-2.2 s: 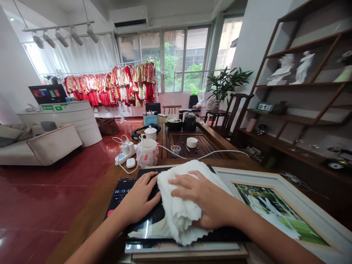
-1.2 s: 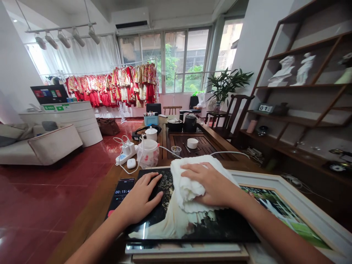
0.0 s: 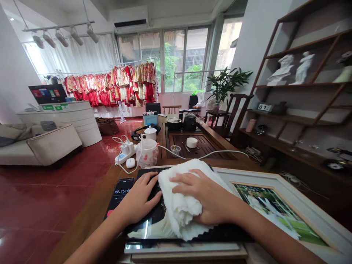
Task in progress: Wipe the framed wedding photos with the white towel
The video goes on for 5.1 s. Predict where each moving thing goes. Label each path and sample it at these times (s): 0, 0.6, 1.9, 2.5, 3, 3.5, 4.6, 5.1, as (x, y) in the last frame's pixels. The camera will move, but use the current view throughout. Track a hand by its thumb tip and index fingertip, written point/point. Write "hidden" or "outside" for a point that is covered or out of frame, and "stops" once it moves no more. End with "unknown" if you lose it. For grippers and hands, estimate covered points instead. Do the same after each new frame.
white towel: (188, 197) (188, 196) (197, 185) (192, 191) (188, 197) (197, 185) (187, 197) (192, 189)
right hand: (190, 217)/(172, 196) (189, 219)/(172, 197) (193, 203)/(179, 183) (192, 210)/(176, 190) (191, 218)/(172, 197) (192, 204)/(179, 184) (191, 218)/(173, 197) (192, 212)/(175, 191)

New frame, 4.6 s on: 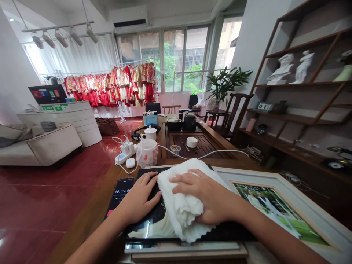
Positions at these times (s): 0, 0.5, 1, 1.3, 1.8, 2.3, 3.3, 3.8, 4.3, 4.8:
white towel: (188, 197) (192, 189) (192, 188) (194, 186) (192, 189) (188, 196) (188, 197) (188, 196) (195, 186) (193, 191)
right hand: (191, 217)/(173, 196) (192, 211)/(175, 191) (193, 208)/(176, 188) (194, 205)/(178, 187) (193, 207)/(176, 190) (193, 216)/(173, 198) (193, 217)/(174, 197) (194, 217)/(175, 199) (195, 205)/(178, 188) (194, 209)/(176, 192)

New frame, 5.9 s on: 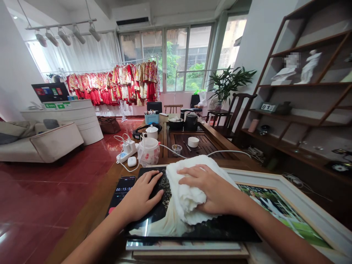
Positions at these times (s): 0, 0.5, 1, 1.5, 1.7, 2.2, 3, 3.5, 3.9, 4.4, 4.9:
white towel: (195, 187) (191, 195) (195, 189) (190, 196) (189, 195) (195, 188) (193, 189) (189, 192) (193, 189) (195, 185) (188, 196)
right hand: (196, 205)/(180, 189) (196, 213)/(176, 197) (194, 207)/(178, 190) (194, 216)/(175, 198) (193, 214)/(175, 196) (194, 205)/(178, 188) (196, 208)/(177, 191) (193, 212)/(175, 194) (194, 207)/(177, 190) (194, 204)/(178, 187) (192, 218)/(175, 199)

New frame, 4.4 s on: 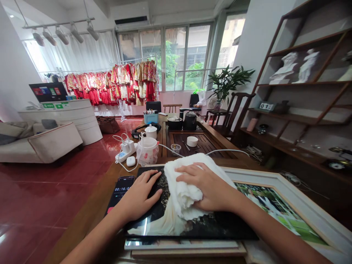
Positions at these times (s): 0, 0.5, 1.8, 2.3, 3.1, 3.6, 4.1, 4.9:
white towel: (194, 184) (187, 195) (187, 194) (194, 184) (188, 193) (196, 183) (193, 185) (187, 192)
right hand: (193, 202)/(177, 185) (191, 216)/(174, 197) (191, 214)/(173, 196) (191, 201)/(177, 184) (193, 213)/(175, 195) (193, 200)/(179, 184) (194, 204)/(178, 187) (190, 212)/(173, 193)

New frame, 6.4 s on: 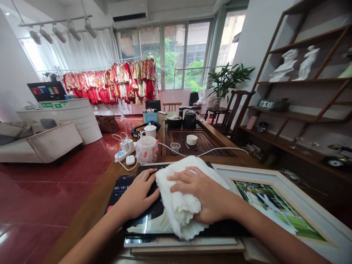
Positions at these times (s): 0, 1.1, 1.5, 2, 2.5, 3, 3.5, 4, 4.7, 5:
white towel: (186, 194) (191, 187) (186, 194) (195, 183) (194, 183) (186, 194) (196, 182) (191, 188) (193, 185) (194, 183)
right hand: (190, 215)/(171, 196) (193, 206)/(176, 189) (191, 218)/(173, 198) (192, 200)/(178, 183) (193, 202)/(177, 185) (189, 218)/(170, 196) (193, 198)/(178, 181) (192, 208)/(174, 190) (191, 202)/(176, 185) (192, 199)/(176, 183)

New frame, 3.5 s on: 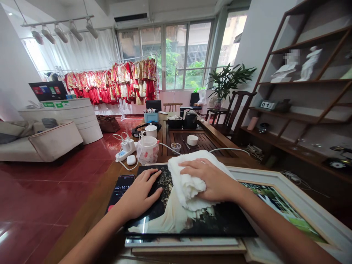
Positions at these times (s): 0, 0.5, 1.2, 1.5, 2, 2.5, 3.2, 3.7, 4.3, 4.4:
white towel: (197, 179) (193, 185) (195, 181) (196, 180) (196, 180) (189, 190) (202, 175) (188, 190) (195, 181) (195, 180)
right hand: (194, 194)/(180, 178) (193, 204)/(177, 186) (193, 198)/(178, 182) (194, 196)/(179, 180) (194, 196)/(179, 179) (194, 213)/(176, 193) (191, 187)/(182, 169) (194, 214)/(174, 194) (194, 197)/(179, 180) (194, 196)/(179, 179)

